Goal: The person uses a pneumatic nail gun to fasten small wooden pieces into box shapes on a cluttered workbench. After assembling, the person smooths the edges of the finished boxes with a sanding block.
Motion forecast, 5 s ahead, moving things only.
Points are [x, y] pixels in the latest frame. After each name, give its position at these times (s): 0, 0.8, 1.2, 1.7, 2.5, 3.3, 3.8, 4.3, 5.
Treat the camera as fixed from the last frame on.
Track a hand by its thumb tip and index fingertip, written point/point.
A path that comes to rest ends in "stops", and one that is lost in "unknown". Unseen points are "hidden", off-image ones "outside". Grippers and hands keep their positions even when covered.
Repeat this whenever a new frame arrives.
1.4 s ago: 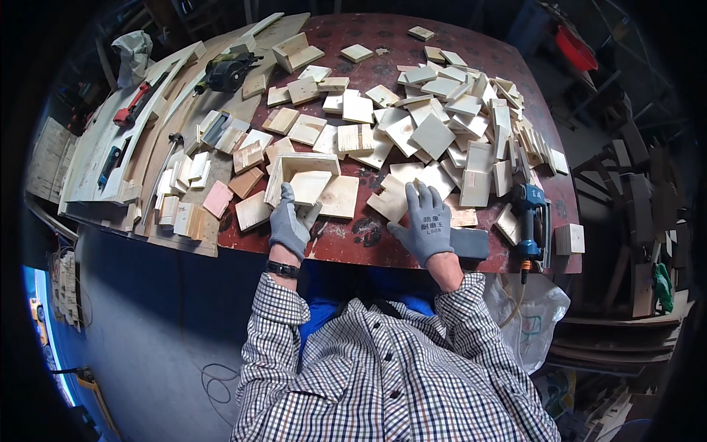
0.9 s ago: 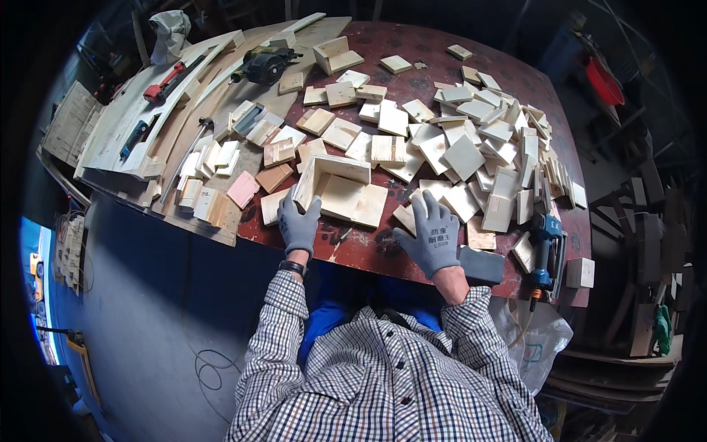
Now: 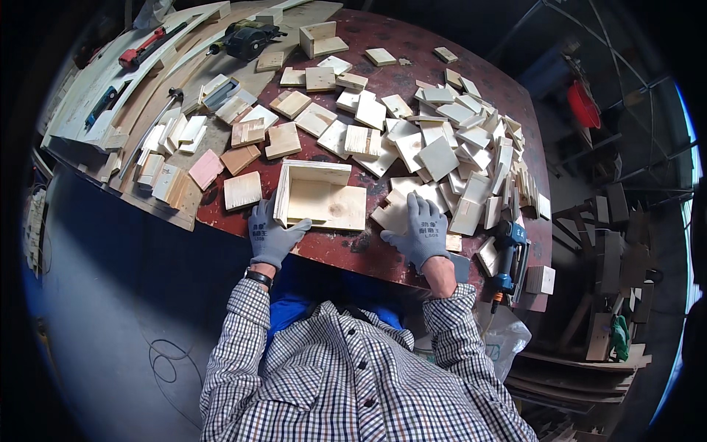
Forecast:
partly assembled wooden box: [314, 192] [315, 189] [310, 191] [307, 194] [289, 206] [279, 199] [295, 199] [308, 197] [310, 196]
small tan wooden block: [392, 213] [312, 201] [307, 201] [306, 200] [302, 202] [310, 197] stops
grey square wooden piece: [439, 158] [439, 158] [439, 158] [439, 158] [439, 158] [439, 158] [439, 158] [423, 164] hidden
left hand: [307, 223]/[281, 199] [307, 223]/[286, 201] [299, 223]/[282, 205] [296, 225]/[278, 202] [282, 236]/[265, 208] [266, 227]/[254, 206] [285, 230]/[268, 205] [299, 230]/[277, 210] [300, 228]/[280, 209]
right hand: [389, 233]/[412, 195] [322, 223]/[341, 188] [319, 224]/[331, 199] [315, 228]/[330, 201] [311, 231]/[326, 207] [467, 238]/[486, 225] [413, 189]/[430, 152] [423, 155]/[417, 135] [443, 171]/[442, 166]

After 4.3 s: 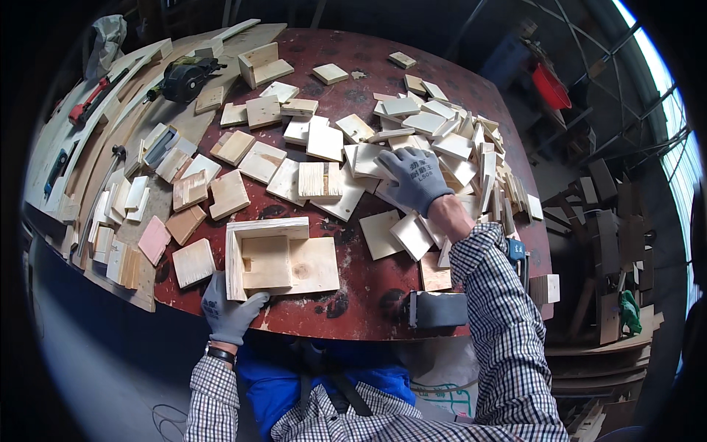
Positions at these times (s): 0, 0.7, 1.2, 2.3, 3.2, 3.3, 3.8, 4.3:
grey square wooden piece: [395, 190] hidden hidden [383, 213] [411, 201] [410, 201] [395, 211] [395, 211]
square wooden piece with holes: hidden [395, 193] [392, 192] [370, 253] stops
right hand: [394, 181]/[383, 157] [421, 197]/[419, 192] [382, 204]/[405, 189] [401, 234]/[376, 197] [418, 207]/[421, 195] [412, 215]/[417, 204] [421, 185]/[417, 182] [429, 154]/[415, 144]

